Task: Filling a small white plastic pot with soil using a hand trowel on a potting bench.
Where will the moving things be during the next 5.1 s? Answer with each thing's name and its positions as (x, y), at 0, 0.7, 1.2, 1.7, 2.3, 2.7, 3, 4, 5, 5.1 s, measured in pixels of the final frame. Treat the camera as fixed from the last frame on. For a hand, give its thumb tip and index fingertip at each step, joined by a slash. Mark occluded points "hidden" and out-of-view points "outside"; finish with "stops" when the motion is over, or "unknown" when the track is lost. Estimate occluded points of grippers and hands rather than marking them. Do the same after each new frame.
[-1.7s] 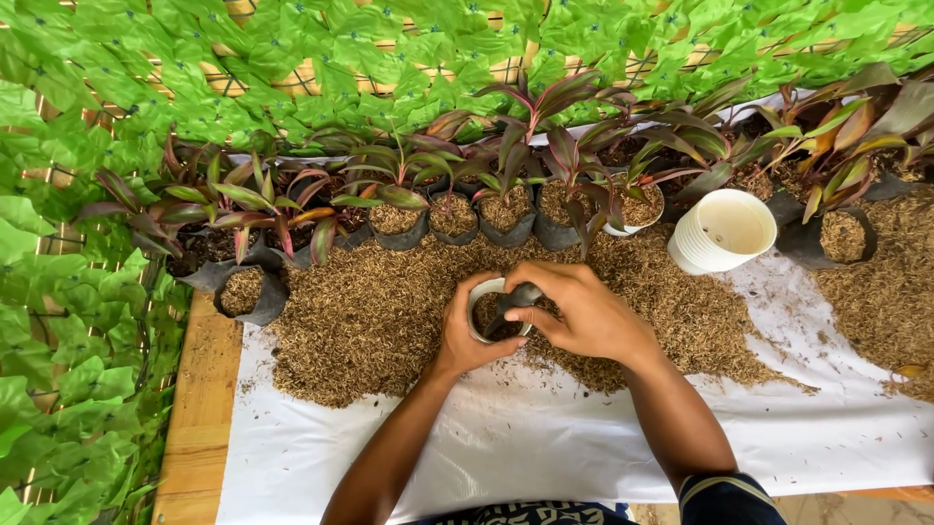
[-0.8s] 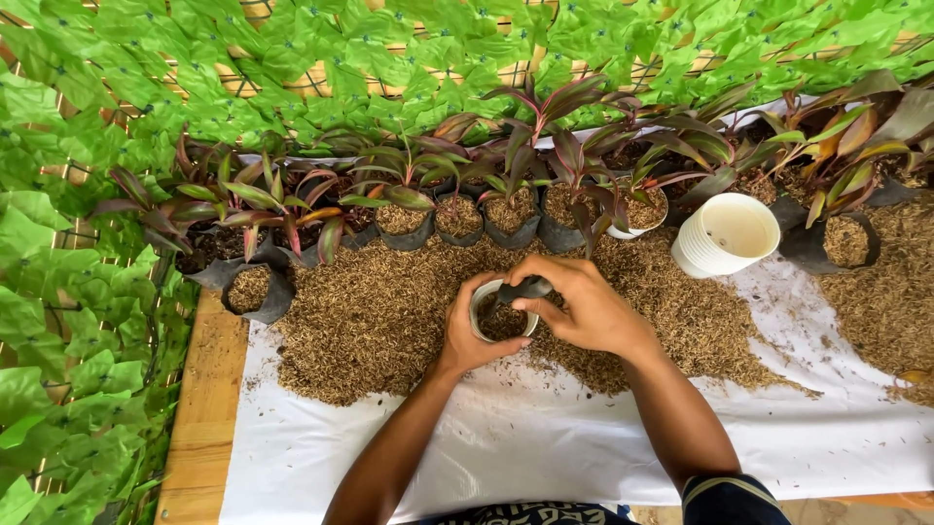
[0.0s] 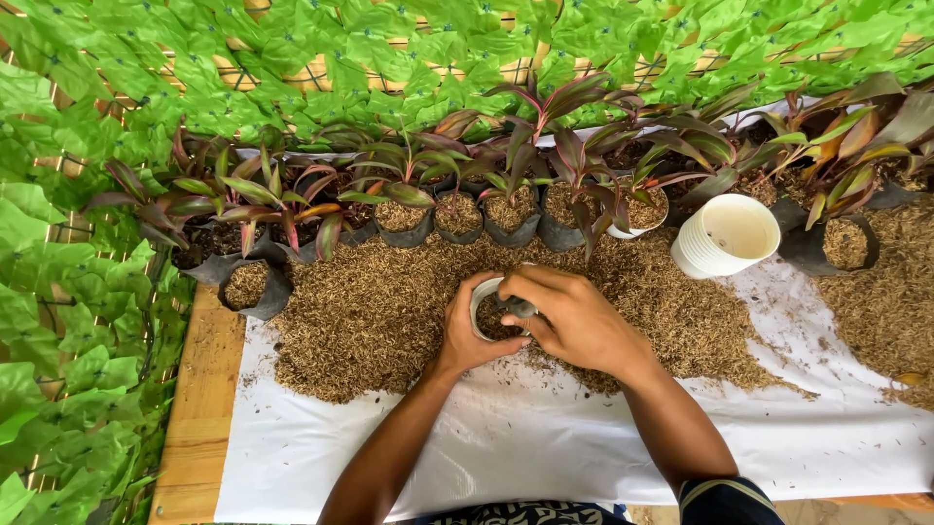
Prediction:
right hand: (519, 315)/(499, 306) (530, 304)/(514, 287) (527, 306)/(514, 290) (524, 306)/(506, 291) (524, 307)/(503, 295) (524, 306)/(505, 290) (521, 307)/(498, 295) (523, 303)/(502, 295) (521, 310)/(496, 294) (513, 307)/(491, 287)

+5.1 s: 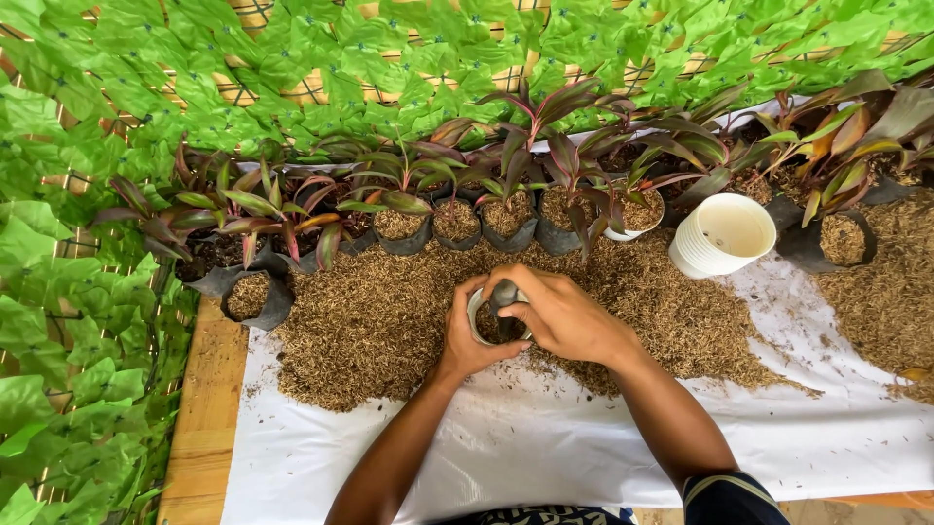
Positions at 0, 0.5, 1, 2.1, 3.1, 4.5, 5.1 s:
right hand: (510, 309)/(487, 291) (508, 306)/(492, 283) (509, 301)/(497, 277) (511, 298)/(503, 286) (519, 297)/(503, 283) (524, 303)/(499, 292) (524, 299)/(505, 276)

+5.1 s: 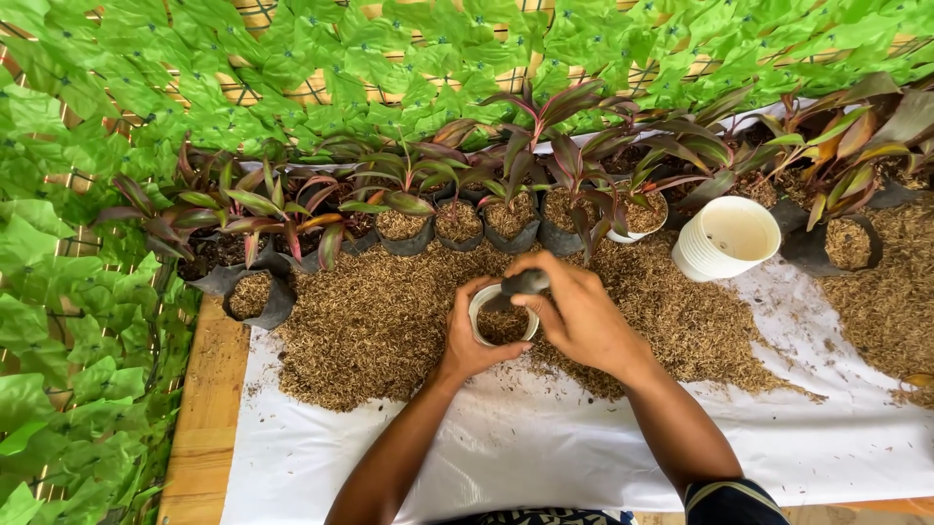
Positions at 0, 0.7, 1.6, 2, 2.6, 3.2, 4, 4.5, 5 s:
small black hand trowel: (518, 287) (511, 300) (507, 293) (511, 298) (566, 260) (547, 275) (531, 270) (535, 270) (556, 267)
right hand: (527, 301)/(509, 278) (532, 310)/(495, 293) (514, 300)/(495, 282) (527, 308)/(503, 297) (578, 271)/(580, 261) (579, 299)/(585, 285) (558, 291)/(561, 275) (578, 298)/(573, 290) (613, 294)/(605, 290)

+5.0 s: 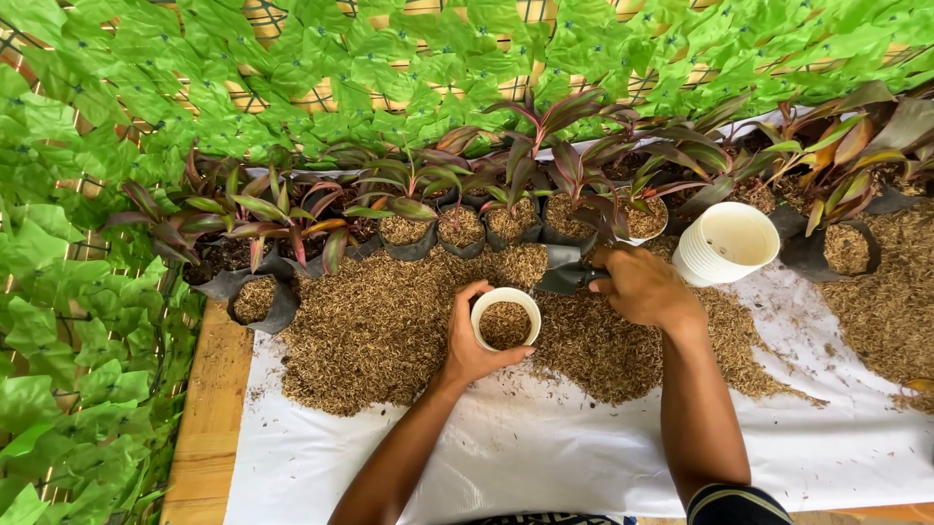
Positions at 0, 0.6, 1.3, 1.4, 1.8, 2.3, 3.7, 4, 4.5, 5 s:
small black hand trowel: (558, 271) (552, 303) (555, 293) (556, 272) (554, 281) (519, 275) (509, 267) (522, 288) (502, 301) (492, 299)
right hand: (613, 298)/(605, 294) (603, 308)/(592, 305) (605, 296)/(593, 280) (608, 289)/(601, 273) (598, 304)/(599, 297) (540, 295)/(541, 284) (501, 278)/(489, 262) (528, 291)/(511, 276) (507, 301)/(492, 298) (500, 299)/(488, 294)

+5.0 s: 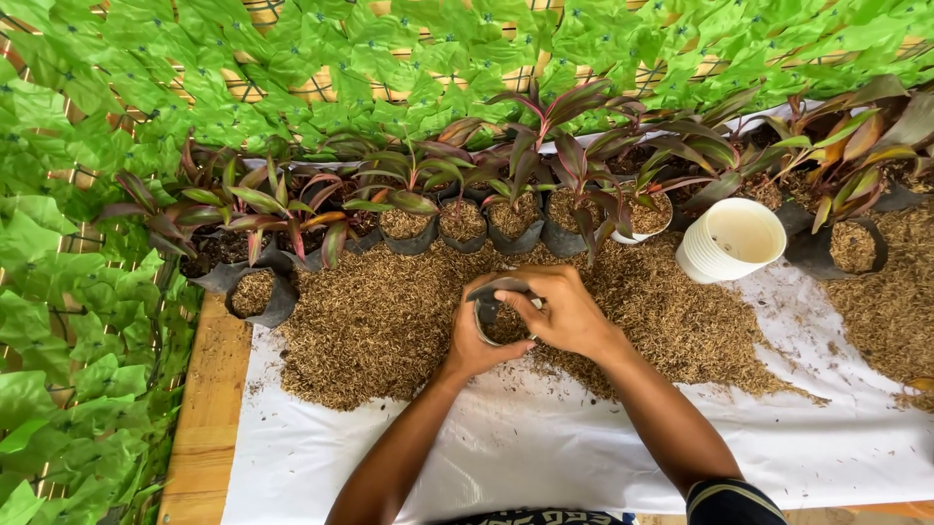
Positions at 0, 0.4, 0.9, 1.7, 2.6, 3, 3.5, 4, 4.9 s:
small black hand trowel: (493, 296) (499, 286) (510, 280) (506, 287) (517, 293) (521, 278) (516, 279) (511, 286) (516, 292)
right hand: (502, 296)/(489, 292) (506, 285)/(495, 281) (517, 276)/(508, 271) (512, 284)/(501, 280) (515, 291)/(508, 289) (521, 274)/(513, 269) (515, 278)/(507, 275) (515, 281)/(507, 280) (515, 292)/(507, 294)

